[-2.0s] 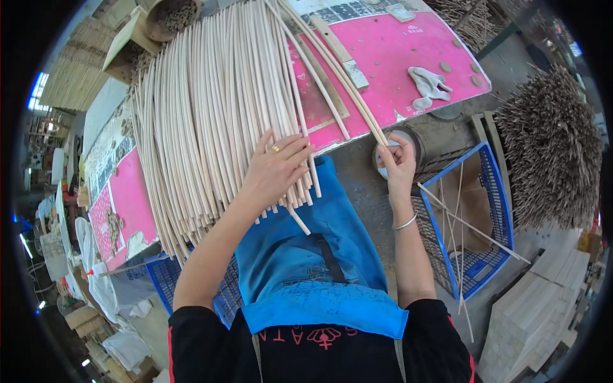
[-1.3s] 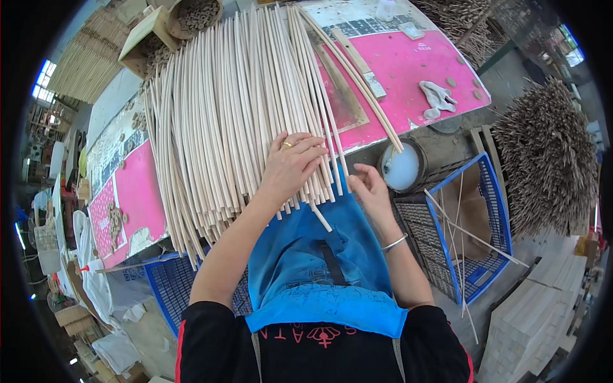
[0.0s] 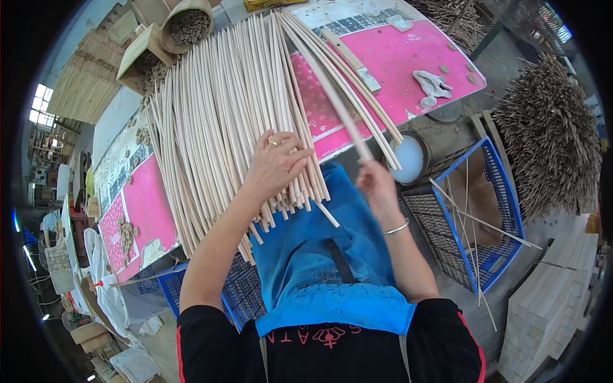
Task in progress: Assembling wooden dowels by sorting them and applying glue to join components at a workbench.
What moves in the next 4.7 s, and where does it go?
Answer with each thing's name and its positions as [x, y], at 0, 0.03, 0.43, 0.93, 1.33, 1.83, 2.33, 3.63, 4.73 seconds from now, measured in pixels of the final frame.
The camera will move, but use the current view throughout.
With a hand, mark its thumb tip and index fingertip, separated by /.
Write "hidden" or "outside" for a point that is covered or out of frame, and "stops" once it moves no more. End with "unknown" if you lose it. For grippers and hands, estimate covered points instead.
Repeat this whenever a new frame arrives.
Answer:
few wooden dowels: [333, 96] [346, 95] [353, 100] [353, 100] [353, 100] hidden hidden hidden hidden
wooden dowel: hidden hidden [305, 120] [314, 120] [333, 108] [324, 125] [318, 129] [318, 121] hidden
right hand: [366, 162]/[356, 162] [380, 158]/[369, 157] [323, 184]/[317, 183] [331, 172]/[332, 183] [374, 157]/[363, 165] [352, 168]/[341, 179] [345, 162]/[331, 167] [328, 183]/[326, 182] [318, 178]/[316, 174]

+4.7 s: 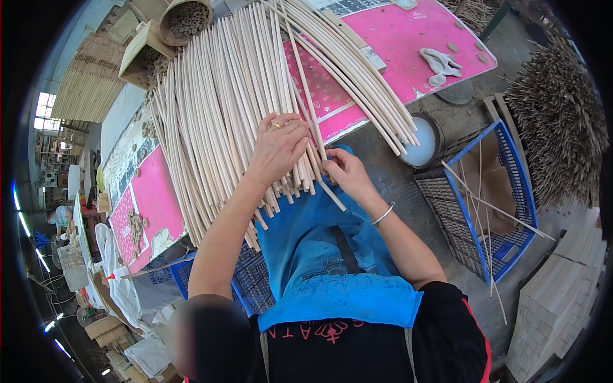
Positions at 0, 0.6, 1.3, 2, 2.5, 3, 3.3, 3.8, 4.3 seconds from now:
wooden dowel: [308, 120] [308, 120] [326, 101] [319, 100] [329, 90] hidden hidden hidden hidden
wooden dowel: hidden hidden [303, 70] [303, 70] [303, 70] [303, 70] [294, 82] [298, 82] hidden
right hand: [324, 162]/[322, 158] [337, 164]/[333, 157] [366, 146]/[357, 147] [353, 139]/[344, 143] [381, 135]/[368, 133] [331, 130]/[338, 118] [314, 153]/[309, 147] [319, 159]/[319, 156] [377, 153]/[369, 149]

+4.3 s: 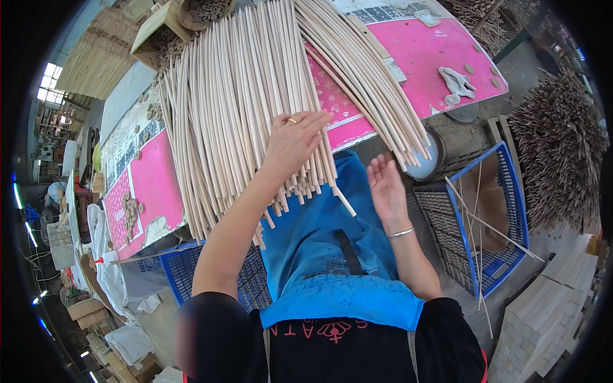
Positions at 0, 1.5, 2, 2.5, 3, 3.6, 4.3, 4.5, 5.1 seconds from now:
pair of wooden dowels: hidden [313, 110] [319, 111] [335, 103] [346, 105] hidden hidden hidden hidden
pair of wooden dowels: hidden hidden hidden hidden hidden hidden [303, 90] [303, 88] [323, 93]
left hand: [319, 136]/[328, 118] [312, 133]/[311, 127] [309, 137]/[313, 131] [309, 137]/[317, 129] [309, 136]/[315, 131] [309, 133]/[313, 127] [303, 132]/[312, 124] [303, 132]/[311, 126] [301, 135]/[319, 124]
right hand: [388, 163]/[380, 158] [328, 175]/[331, 166] [335, 169]/[330, 166] [369, 154]/[360, 151] [355, 170]/[349, 163] [359, 158]/[352, 153] [312, 165]/[318, 158] [316, 164]/[321, 156] [353, 159]/[342, 156]

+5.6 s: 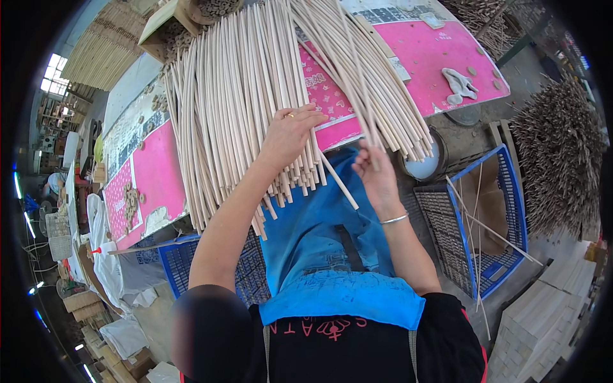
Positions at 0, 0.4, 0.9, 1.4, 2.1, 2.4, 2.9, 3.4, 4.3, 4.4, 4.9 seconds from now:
few wooden dowels: hidden hidden hidden hidden hidden hidden hidden [291, 78] [318, 80] [326, 80] [321, 82]
left hand: [306, 126]/[323, 117] [300, 126]/[324, 107] [302, 125]/[310, 116] [305, 126]/[314, 115] [305, 126]/[308, 123] [305, 128]/[312, 123] [307, 123]/[313, 111] [305, 122]/[309, 116] [297, 127]/[305, 123] stops
right hand: [374, 145]/[358, 143] [340, 163]/[337, 148] [318, 160]/[325, 140] [370, 135]/[367, 125] [322, 148]/[321, 137] [334, 144]/[333, 137] [318, 146]/[322, 128] [362, 119]/[360, 110] [341, 138]/[344, 114] [357, 128]/[354, 105] [314, 146]/[315, 130]

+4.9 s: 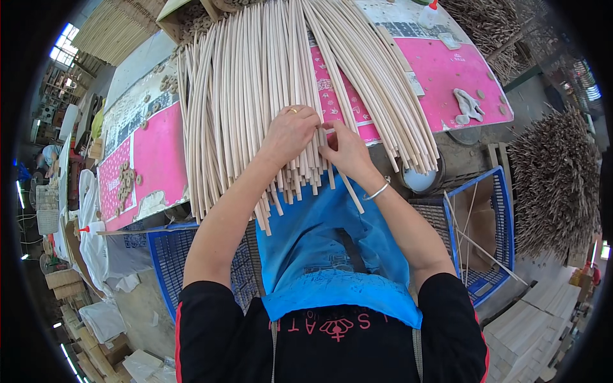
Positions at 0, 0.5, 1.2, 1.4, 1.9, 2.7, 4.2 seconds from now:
pair of wooden dowels: hidden hidden hidden hidden hidden [308, 81] [322, 85]
right hand: [325, 148]/[327, 132] [352, 138]/[352, 118] [320, 144]/[324, 122] [318, 144]/[324, 117] [369, 133]/[362, 117] [310, 112]/[313, 97] [324, 103]/[328, 93]

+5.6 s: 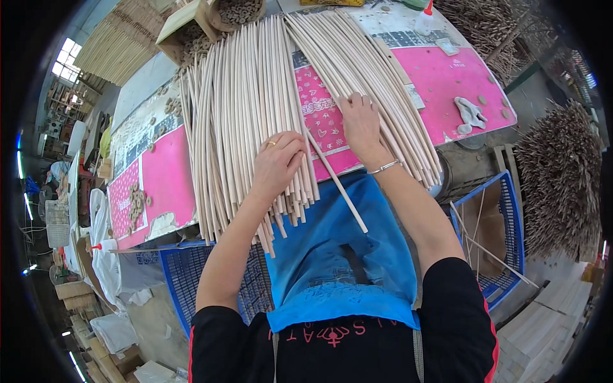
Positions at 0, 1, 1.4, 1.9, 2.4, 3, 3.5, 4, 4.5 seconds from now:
right hand: [348, 115]/[345, 105] [339, 117]/[337, 103] [301, 123]/[307, 110] [340, 114]/[336, 107] [300, 121]/[305, 114] [298, 120]/[302, 115] [333, 110]/[326, 95] [298, 124]/[301, 108] [293, 121]/[298, 123]

